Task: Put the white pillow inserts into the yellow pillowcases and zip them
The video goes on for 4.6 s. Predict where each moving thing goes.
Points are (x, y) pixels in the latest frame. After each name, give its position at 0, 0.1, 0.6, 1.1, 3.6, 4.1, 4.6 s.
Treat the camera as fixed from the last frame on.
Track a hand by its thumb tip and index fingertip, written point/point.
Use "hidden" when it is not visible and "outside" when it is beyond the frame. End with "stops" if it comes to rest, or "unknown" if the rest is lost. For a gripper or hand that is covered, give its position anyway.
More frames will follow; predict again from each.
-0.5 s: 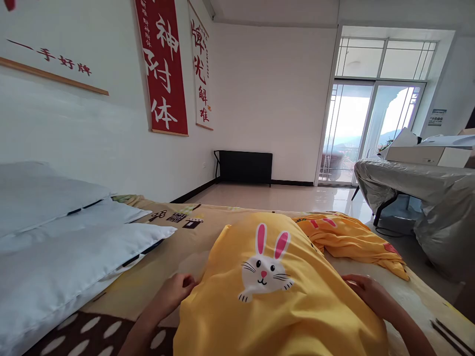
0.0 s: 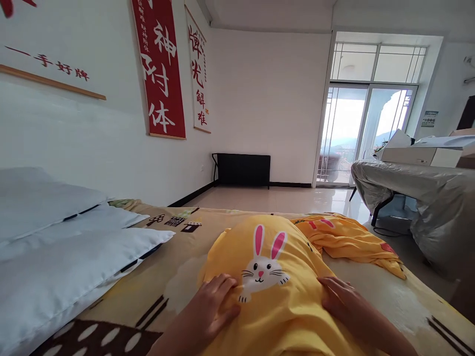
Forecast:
yellow pillowcase with rabbit print: (269, 285) (269, 284) (269, 281) (273, 281) (274, 285) (268, 275) (269, 262)
left hand: (239, 304)/(242, 291) (239, 299)/(238, 304) (231, 290)/(221, 305) (234, 285)/(233, 298) unknown
right hand: (323, 300)/(317, 283) (323, 298)/(320, 296) (334, 292)/(337, 303) (324, 279)/(323, 284) (382, 317)/(362, 301) (405, 303)/(392, 283) (380, 267)/(373, 255)

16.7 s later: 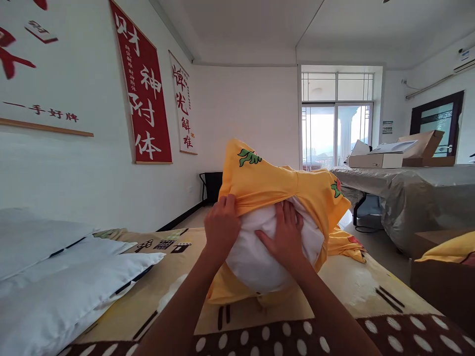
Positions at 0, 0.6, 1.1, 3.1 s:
yellow pillowcase with rabbit print: (278, 190) (257, 171) (248, 250) (265, 309)
white pillow insert: (269, 247) (266, 279) (264, 303) (266, 260)
left hand: (232, 212)/(237, 205) (274, 181)/(281, 182) (283, 252)/(288, 254) (210, 254)/(216, 251)

